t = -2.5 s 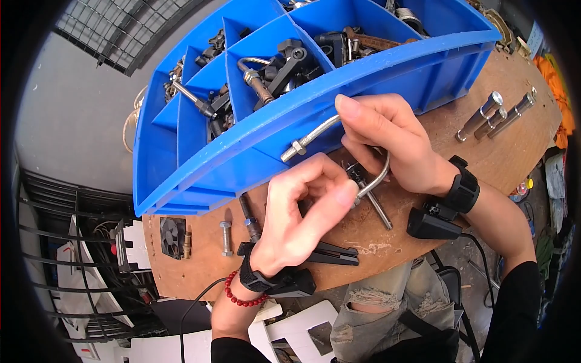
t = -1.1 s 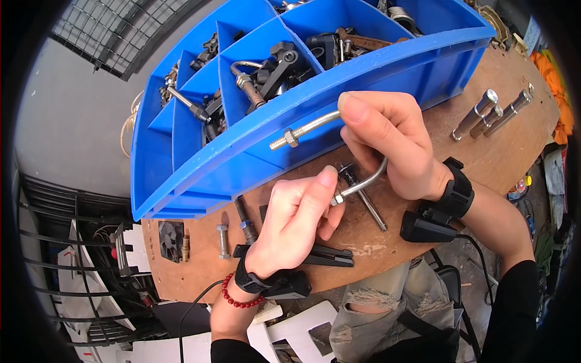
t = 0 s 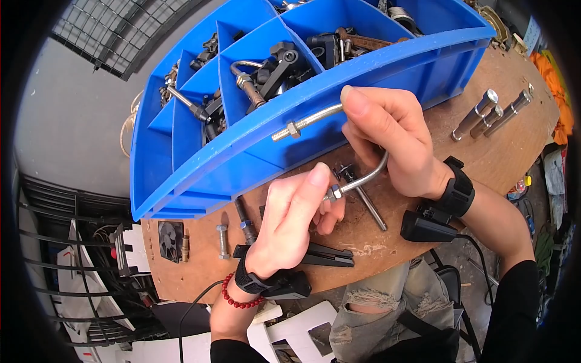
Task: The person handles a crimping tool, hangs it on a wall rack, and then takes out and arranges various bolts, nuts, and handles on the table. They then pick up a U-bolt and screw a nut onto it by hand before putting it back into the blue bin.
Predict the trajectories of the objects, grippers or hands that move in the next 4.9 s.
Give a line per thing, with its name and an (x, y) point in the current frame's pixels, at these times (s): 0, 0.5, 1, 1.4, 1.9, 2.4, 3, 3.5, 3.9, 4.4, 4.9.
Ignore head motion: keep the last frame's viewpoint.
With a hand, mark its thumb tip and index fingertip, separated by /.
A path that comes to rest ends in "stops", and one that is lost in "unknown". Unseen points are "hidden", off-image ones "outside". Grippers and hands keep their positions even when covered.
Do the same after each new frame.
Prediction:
left hand: (333, 179)/(334, 205) (330, 175)/(335, 208) (333, 178)/(337, 205) (334, 179)/(337, 205) (340, 186)/(337, 197) (337, 185)/(336, 200) (335, 192)/(332, 196) (334, 182)/(336, 196) (326, 174)/(331, 208) stops

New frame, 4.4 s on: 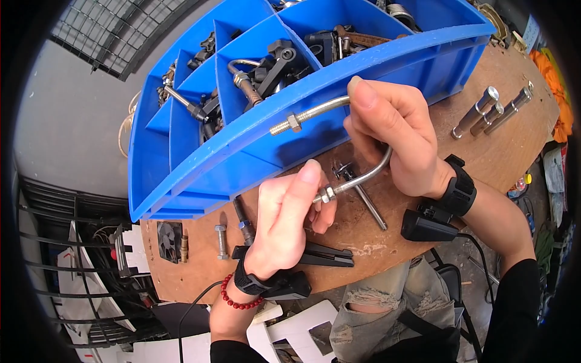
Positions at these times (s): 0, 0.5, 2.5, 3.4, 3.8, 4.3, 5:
silver hex nut (outer of pair): (324, 195) (324, 196) (320, 192) (316, 185) (317, 186) (317, 188) hidden
silver hex nut (inner of pair): (330, 192) (330, 193) (326, 189) (322, 184) (323, 184) (324, 184) (328, 185)
single silver hex nut: hidden (294, 121) hidden (296, 112) (288, 113) (298, 110) (297, 108)
left hand: (325, 179)/(329, 198) (327, 177)/(331, 196) (335, 190)/(333, 186) (332, 184)/(332, 194) (304, 163)/(315, 220) (330, 189)/(329, 189) (312, 158)/(316, 214)

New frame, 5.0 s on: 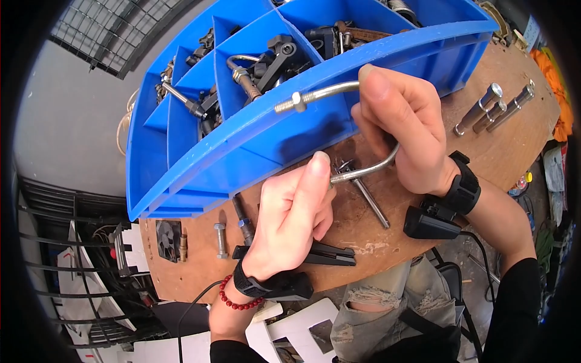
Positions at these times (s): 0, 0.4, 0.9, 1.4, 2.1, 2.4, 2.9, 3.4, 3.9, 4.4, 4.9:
silver U-bolt: (374, 169) (376, 168) (375, 163) (374, 165) (377, 163) (376, 164) (375, 166) (380, 157) (373, 168) stops
silver hex nut (outer of pair): hidden hidden (328, 176) (328, 178) (329, 180) (326, 183) (329, 181) (325, 169) (324, 187) hidden hidden
silver hex nut (inner of pair): (330, 182) (332, 182) (334, 173) (335, 175) (335, 178) (333, 181) (335, 180) (331, 167) (331, 185) stops
single silver hex nut: (299, 102) (300, 112) (300, 108) (300, 106) (302, 102) (301, 105) (300, 110) (306, 88) (293, 112) (291, 119) (293, 115)
left hand: (314, 154)/(318, 212) (319, 152)/(326, 208) (344, 177)/(329, 171) (338, 172)/(332, 193) (357, 185)/(336, 170) (330, 175)/(328, 194) (337, 175)/(335, 184) (338, 170)/(333, 184) (342, 175)/(328, 168) (332, 176)/(331, 207) (339, 183)/(337, 200)

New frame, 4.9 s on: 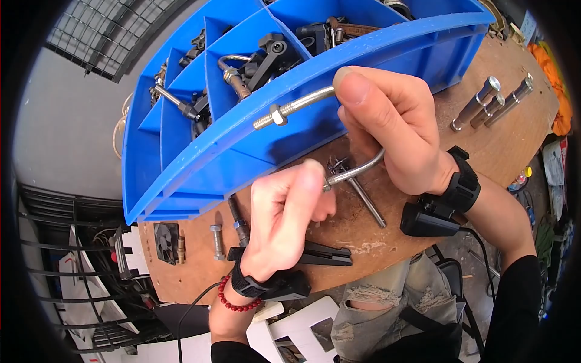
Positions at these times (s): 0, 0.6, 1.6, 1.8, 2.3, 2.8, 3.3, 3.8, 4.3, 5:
silver hex nut (outer of pair): hidden (321, 188) (322, 182) (322, 181) hidden hidden hidden hidden (324, 169) (324, 192)
silver hex nut (inner of pair): (326, 184) (327, 185) (329, 180) (330, 179) (331, 180) (331, 182) (332, 181) (333, 180) (331, 167) (331, 189)
left hand: (331, 184)/(329, 201) (333, 185)/(311, 168) (324, 175)/(329, 201) (341, 180)/(326, 180) (342, 194)/(331, 189) (334, 181)/(333, 198) (332, 178)/(333, 200) (335, 182)/(337, 201) (337, 175)/(329, 179) (327, 181)/(324, 175)

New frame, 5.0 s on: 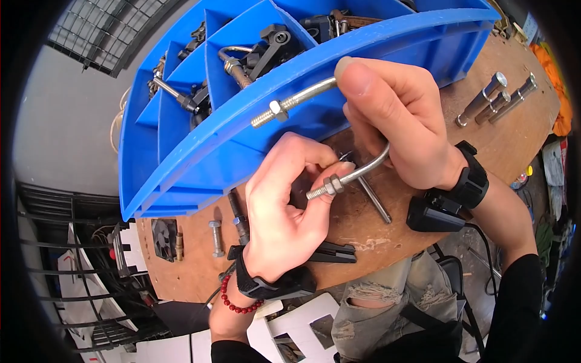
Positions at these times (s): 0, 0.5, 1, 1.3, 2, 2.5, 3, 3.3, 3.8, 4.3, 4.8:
silver U-bolt: (370, 166) (372, 163) (358, 181) (359, 181) (360, 180) (360, 183) stops
silver hex nut (outer of pair): (330, 186) (330, 183) (330, 199) (330, 199) (331, 198) (332, 201) stops
silver hex nut (inner of pair): (337, 183) (337, 180) (335, 195) (336, 195) (336, 194) (337, 198) stops
single silver hex nut: (279, 111) (279, 111) (276, 150) (276, 148) (275, 143) (274, 149) (277, 155) stops
left hand: (333, 175)/(330, 168) (298, 171)/(313, 141) (307, 152)/(296, 134) (261, 141)/(294, 171) (269, 140)/(289, 154) (278, 150)/(289, 161) (267, 150)/(287, 166) (251, 141)/(294, 169) (252, 140)/(297, 164) (254, 141)/(297, 172) (253, 142)/(301, 170)
right hand: (357, 57)/(360, 120) (343, 70)/(360, 133) (312, 109)/(338, 161) unknown

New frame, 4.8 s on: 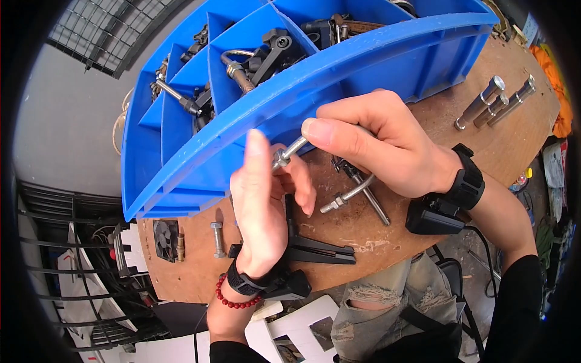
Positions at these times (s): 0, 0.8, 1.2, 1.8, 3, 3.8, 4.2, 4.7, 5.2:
silver U-bolt: (362, 186) (363, 187) (362, 186) (363, 186) (362, 182) (362, 183) (363, 185) (378, 180) (367, 184)
silver hex nut (outer of pair): (335, 204) (336, 204) (335, 204) (336, 204) (334, 196) (333, 198) (335, 207) (354, 211) (342, 209)
silver hex nut (inner of pair): (340, 201) (340, 201) (340, 201) (340, 201) (339, 193) (338, 195) (340, 203) (359, 205) (347, 205)
single silver hex nut: (281, 159) (284, 158) (283, 154) (285, 157) (286, 144) (284, 142) (285, 143) (294, 143) (291, 149)
left hand: (255, 145)/(301, 173) (279, 149)/(304, 156) (295, 156)/(299, 158) (305, 161)/(299, 144) (300, 151)/(296, 147) (291, 149)/(296, 151) (301, 151)/(289, 144) (311, 154)/(291, 134) (300, 142)/(306, 156)
right hand: (309, 130)/(318, 177) (311, 128)/(317, 174) (312, 128)/(325, 176) (312, 129)/(316, 175) (312, 125)/(326, 171) (311, 125)/(330, 170) (311, 114)/(331, 162) (317, 111)/(374, 143) (310, 115)/(359, 158)

